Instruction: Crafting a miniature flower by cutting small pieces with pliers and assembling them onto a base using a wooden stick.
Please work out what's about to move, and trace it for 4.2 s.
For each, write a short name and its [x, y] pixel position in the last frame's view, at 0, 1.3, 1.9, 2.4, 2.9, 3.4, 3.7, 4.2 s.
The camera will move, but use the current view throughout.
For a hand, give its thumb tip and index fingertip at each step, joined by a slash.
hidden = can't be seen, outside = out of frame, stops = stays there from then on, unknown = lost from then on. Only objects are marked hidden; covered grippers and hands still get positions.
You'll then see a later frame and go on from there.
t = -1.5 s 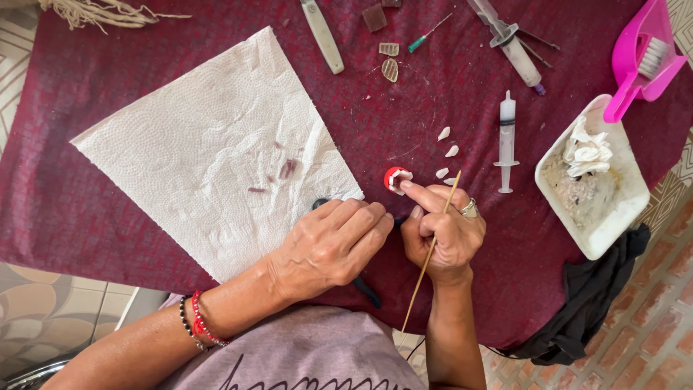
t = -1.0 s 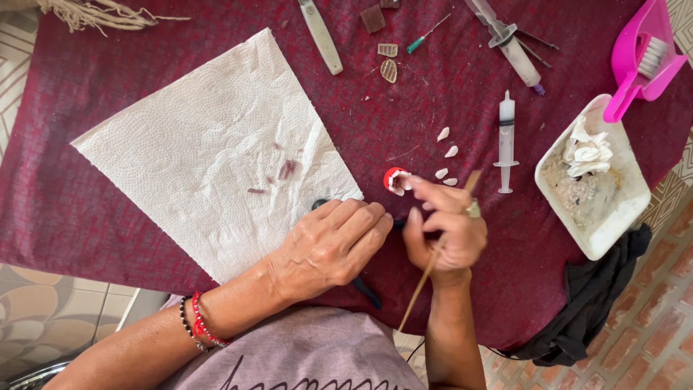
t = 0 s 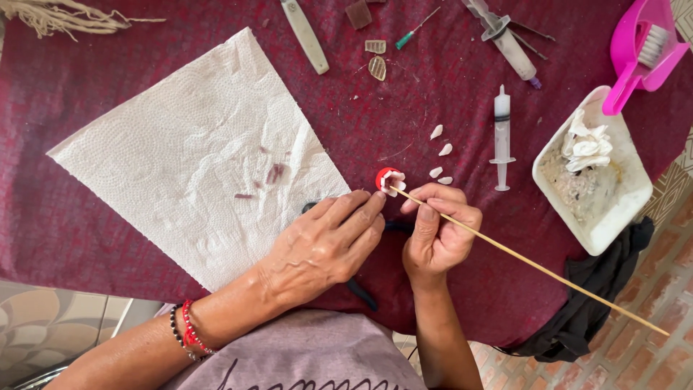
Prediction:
long wooden stick: [528, 261] [528, 270] [529, 271] [529, 280] [445, 271] [437, 268] [436, 267] [447, 281]
left hand: [378, 229]/[381, 219] [375, 225]/[376, 219] [376, 226]/[377, 219] [378, 233]/[381, 223] [189, 159]/[201, 148] [269, 180]/[259, 185] [274, 176]/[261, 183] [354, 235]/[347, 232]
right hand: [428, 204]/[427, 204] [421, 205]/[422, 206] [425, 204]/[426, 205] [443, 204]/[442, 205] [451, 225]/[448, 221] [435, 220]/[432, 216] [432, 217]/[429, 215] [416, 231]/[446, 255]

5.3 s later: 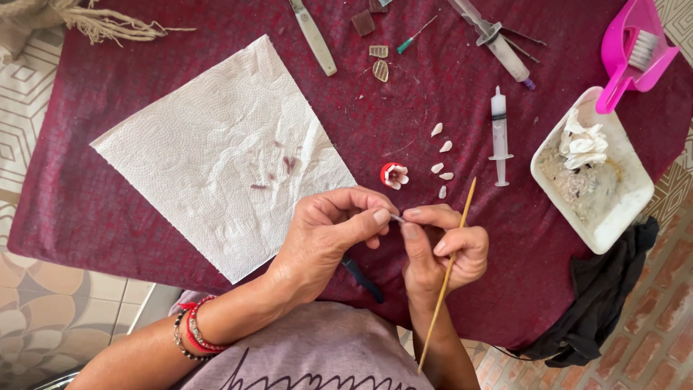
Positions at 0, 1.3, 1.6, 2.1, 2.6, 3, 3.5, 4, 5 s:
long wooden stick: [447, 274] [455, 271] [436, 251] [418, 235] [408, 229] [418, 235] [405, 242] [403, 239] [437, 248]
small purple glass sliver: [396, 218] [400, 214] [400, 191] [391, 179] [387, 177] hidden hidden hidden hidden
left hand: [390, 214]/[390, 213] [393, 217]/[397, 209] [340, 190]/[354, 183] [335, 193]/[347, 188] [337, 193]/[347, 189] [335, 192]/[348, 189] [334, 191]/[349, 190] [334, 193]/[350, 191] [257, 173]/[275, 162]
right hand: [409, 221]/[438, 247] [413, 213]/[457, 231] [403, 191]/[435, 226] [390, 180]/[413, 215] [386, 178]/[401, 213] [400, 184]/[411, 215] [382, 206]/[397, 223] [381, 203]/[395, 222] [423, 209]/[439, 224]

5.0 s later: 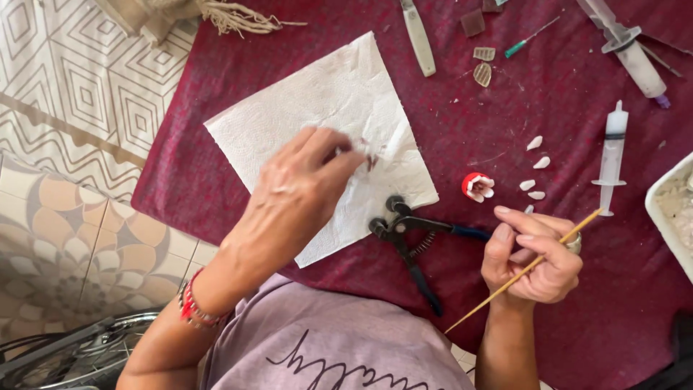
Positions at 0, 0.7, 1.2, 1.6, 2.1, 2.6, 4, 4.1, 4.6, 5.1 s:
long wooden stick: [523, 271] [520, 268] [529, 275] [534, 279] [537, 287] [541, 294] [543, 293] [542, 293] [525, 270] [506, 258]
small purple glass sliver: [369, 161] [409, 179] [441, 193] [456, 205] [474, 218] [491, 232] [489, 230] [489, 230] [494, 200] [483, 189]
left hand: [347, 164]/[366, 155] [360, 163]/[356, 163] [441, 195]/[444, 198] [466, 188]/[486, 178] [481, 218]/[491, 212] [494, 239]/[505, 229] [491, 228]/[496, 221] [489, 229]/[496, 223] [442, 196]/[461, 176] [434, 197]/[459, 176]
right hand: [513, 225]/[530, 245] [508, 222]/[520, 236] [514, 230]/[529, 250] [516, 234]/[532, 254] [500, 239]/[538, 267] [496, 244]/[543, 267] [504, 236]/[546, 271] [506, 236]/[547, 272] [504, 205]/[529, 251] [490, 196]/[511, 239]

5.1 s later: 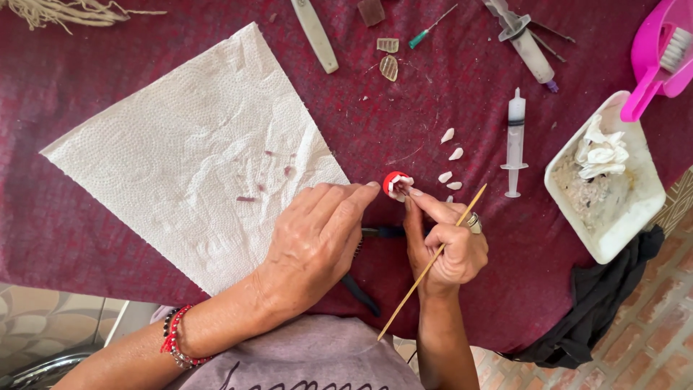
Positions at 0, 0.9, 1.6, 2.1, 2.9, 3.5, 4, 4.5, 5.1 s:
long wooden stick: [432, 262] [426, 265] [438, 278] [435, 287] [457, 309] [467, 305] [459, 286] [431, 266] [430, 267]
thin purple glass sliver: [246, 199] [246, 199] [246, 199] hidden hidden [413, 255] [420, 216] [404, 194] hidden
left hand: [354, 209]/[376, 185] [351, 209]/[377, 186] [209, 173]/[218, 154] [233, 214]/[236, 212] [400, 254]/[403, 253] [407, 259]/[416, 253] [369, 217]/[378, 186] [352, 205]/[360, 173] [347, 205]/[360, 177]
right hand: [411, 198]/[435, 243] [415, 215]/[427, 245] [426, 220]/[437, 253] [425, 228]/[436, 258] [410, 270]/[451, 296] [427, 260]/[464, 295] [434, 225]/[460, 270] [408, 205]/[433, 250] [408, 210]/[427, 249]

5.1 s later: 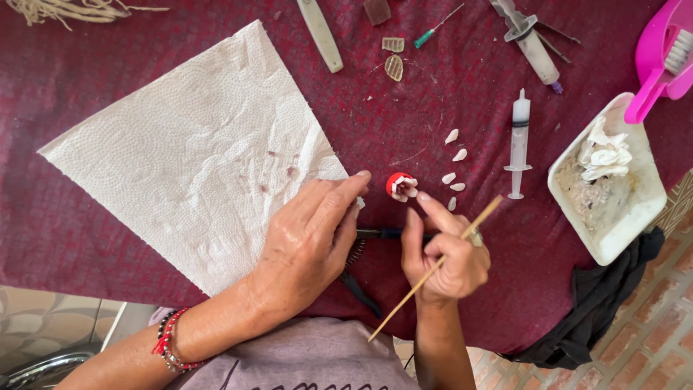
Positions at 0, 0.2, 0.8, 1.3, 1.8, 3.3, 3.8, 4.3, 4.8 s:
long wooden stick: [434, 269] [432, 271] [426, 264] [431, 265] [436, 265] [432, 260] [435, 261] [436, 262] [492, 287]
left hand: [351, 205]/[365, 176] [353, 203]/[367, 176] [354, 205]/[368, 178] [356, 204]/[370, 179] [356, 203]/[372, 178] [356, 203]/[371, 178] [356, 203]/[372, 179] [358, 203]/[374, 179] [387, 220]/[423, 161]
right hand: [412, 210]/[432, 250] [412, 225]/[432, 255] [407, 219]/[424, 247] [411, 223]/[428, 252] [416, 222]/[432, 250] [410, 218]/[427, 243] [414, 217]/[428, 243] [413, 221]/[429, 244] [478, 241]/[491, 265]

